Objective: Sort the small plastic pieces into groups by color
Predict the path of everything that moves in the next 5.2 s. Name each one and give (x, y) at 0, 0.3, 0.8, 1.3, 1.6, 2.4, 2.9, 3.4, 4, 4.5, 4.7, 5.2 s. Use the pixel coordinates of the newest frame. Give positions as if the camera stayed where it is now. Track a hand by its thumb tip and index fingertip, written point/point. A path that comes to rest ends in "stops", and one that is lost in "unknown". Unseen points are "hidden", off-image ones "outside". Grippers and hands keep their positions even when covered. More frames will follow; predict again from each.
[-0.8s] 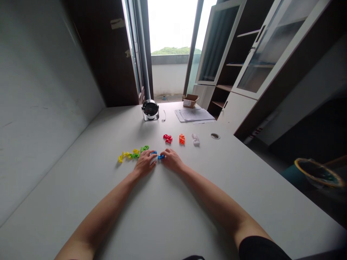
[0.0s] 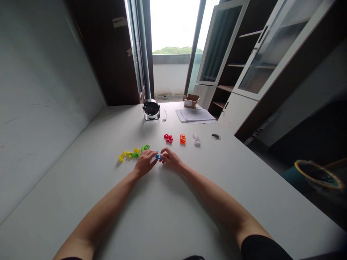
blue plastic piece: (158, 157) (158, 157) (158, 158) (158, 156) (159, 156) (158, 156) (159, 157) (159, 157) (158, 155) (165, 152) (168, 151) (169, 151)
right hand: (161, 157)/(161, 155) (161, 157)/(161, 156) (160, 160)/(160, 156) (160, 158)/(160, 156) (160, 157)/(160, 156) (161, 159)/(159, 154) (160, 160)/(158, 155) (161, 155)/(162, 160) (161, 157)/(159, 155) (167, 152)/(167, 150) (171, 150)/(171, 150) (170, 152)/(169, 152)

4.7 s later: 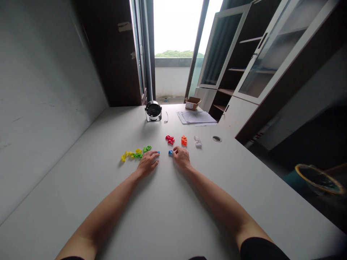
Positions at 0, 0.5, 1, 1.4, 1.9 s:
right hand: (173, 152)/(173, 151) (172, 153)/(171, 154) (167, 158)/(164, 158) (165, 162)/(162, 159) (164, 163)/(161, 159)

